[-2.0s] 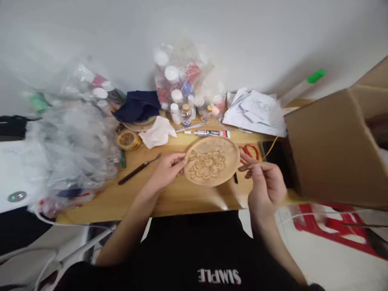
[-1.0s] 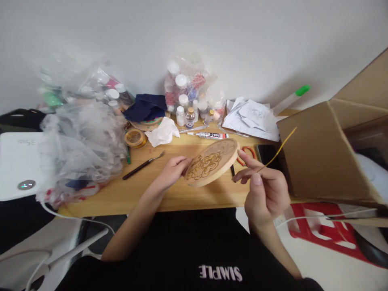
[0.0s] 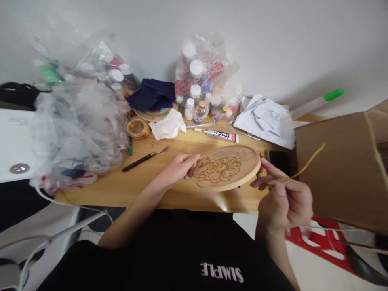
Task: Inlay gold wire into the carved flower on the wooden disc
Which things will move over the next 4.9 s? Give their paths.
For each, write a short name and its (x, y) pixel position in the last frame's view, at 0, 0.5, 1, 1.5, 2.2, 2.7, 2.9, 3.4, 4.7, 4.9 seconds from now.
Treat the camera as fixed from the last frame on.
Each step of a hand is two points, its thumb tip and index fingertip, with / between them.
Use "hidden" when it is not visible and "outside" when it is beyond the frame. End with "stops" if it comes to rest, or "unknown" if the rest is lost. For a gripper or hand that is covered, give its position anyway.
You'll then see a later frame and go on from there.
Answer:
round wooden disc with flower design: (227, 168) (225, 166) (209, 160) stops
thin gold wire strand: (297, 175) (284, 168) (245, 165) (242, 167) (212, 189) (207, 203) (207, 202) (206, 190) (213, 183) (213, 185)
left hand: (198, 155)/(192, 173) (197, 157)/(194, 171) (191, 159)/(191, 164) (185, 158)/(182, 156) (214, 174)/(213, 177) (198, 183)/(192, 192) (196, 184)/(190, 192) (206, 183)/(200, 193) (206, 177)/(202, 187) (210, 183)/(210, 191)
right hand: (277, 184)/(271, 188) (270, 178)/(264, 182) (245, 166)/(243, 174) (242, 171)/(241, 175) (219, 201)/(219, 208) (214, 208)/(219, 215) (214, 207)/(219, 212) (212, 195)/(207, 186) (222, 196)/(212, 189) (221, 197)/(210, 188)

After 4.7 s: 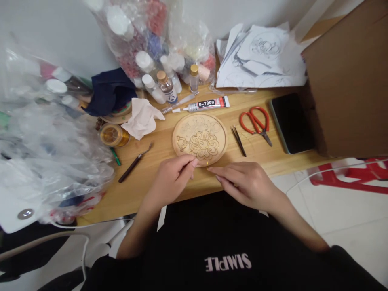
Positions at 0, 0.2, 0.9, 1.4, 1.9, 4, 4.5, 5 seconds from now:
thin gold wire strand: (207, 166) (208, 167) hidden hidden hidden (195, 166) (198, 168) (212, 163)
left hand: (197, 162)/(197, 174) (204, 167)/(208, 174) (205, 177)/(214, 165) (206, 175)/(214, 165) (206, 176)/(214, 167) (194, 161)/(192, 167) (194, 164)/(193, 171) (191, 164)/(190, 169)

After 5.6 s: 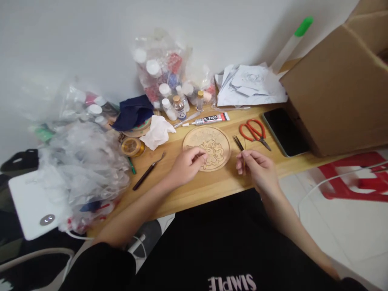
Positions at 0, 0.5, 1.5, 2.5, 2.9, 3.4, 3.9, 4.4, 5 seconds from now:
thin gold wire strand: (233, 158) (229, 168) (219, 155) (241, 152) (240, 152) stops
left hand: (206, 156)/(207, 161) (200, 162)/(203, 161) (193, 152)/(194, 163) (202, 160)/(202, 161) (198, 158)/(202, 157) (201, 162)/(206, 153) (203, 166)/(204, 154) (202, 164)/(205, 153) (203, 165)/(207, 156)
right hand: (242, 151)/(238, 159) (237, 149)/(236, 146) (219, 163)/(214, 159) (233, 158)/(235, 167) (235, 157)/(235, 166) (235, 161)/(235, 168) (235, 158)/(235, 166) stops

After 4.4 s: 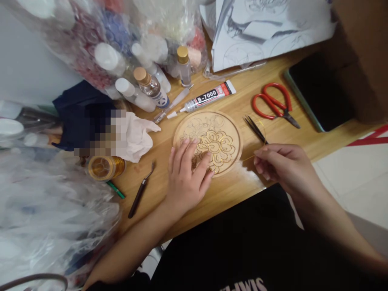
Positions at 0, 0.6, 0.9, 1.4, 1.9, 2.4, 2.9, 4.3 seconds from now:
black tweezers: (256, 131) (256, 131) (256, 131) (256, 131) (256, 131) (256, 131) (256, 131) (270, 133)
left hand: (209, 170)/(210, 156) (211, 172)/(214, 158) (212, 172)/(215, 158) (212, 173)/(215, 157) (212, 173)/(214, 156) (213, 173)/(216, 159) stops
right hand: (252, 153)/(256, 165) (251, 153)/(255, 164) (251, 152)/(255, 163) (251, 152)/(255, 164) (251, 153)/(255, 165) (252, 153)/(255, 165) (252, 152)/(255, 163) (273, 138)/(276, 137)

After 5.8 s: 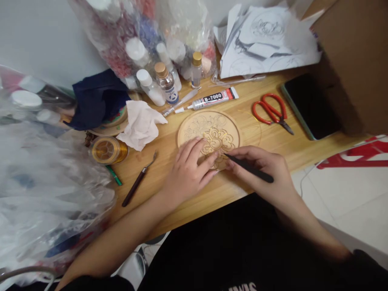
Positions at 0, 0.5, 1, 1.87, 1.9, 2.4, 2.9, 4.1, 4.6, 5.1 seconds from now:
thin gold wire strand: (260, 134) (260, 133) (260, 132) (254, 126) (253, 126) (230, 113) hidden hidden hidden hidden
black tweezers: (249, 167) (244, 167) (243, 160) (239, 155) (239, 155) (234, 148) hidden (241, 167) (237, 165) (239, 163)
right hand: (230, 167)/(226, 155) (226, 169)/(224, 159) (225, 160)/(222, 157) (224, 160)/(221, 159) (223, 159)/(221, 160) (221, 154)/(217, 158) unknown

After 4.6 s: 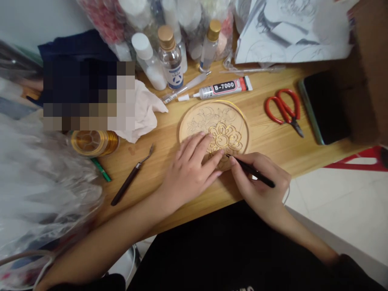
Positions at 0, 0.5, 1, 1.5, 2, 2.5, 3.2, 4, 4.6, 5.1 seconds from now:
thin gold wire strand: hidden hidden (220, 123) (187, 124) (187, 124) (177, 145) (212, 123) (175, 148) stops
black tweezers: (250, 170) (253, 168) (254, 165) (256, 163) (256, 163) (256, 163) (256, 163) (257, 159) (255, 160) (254, 165)

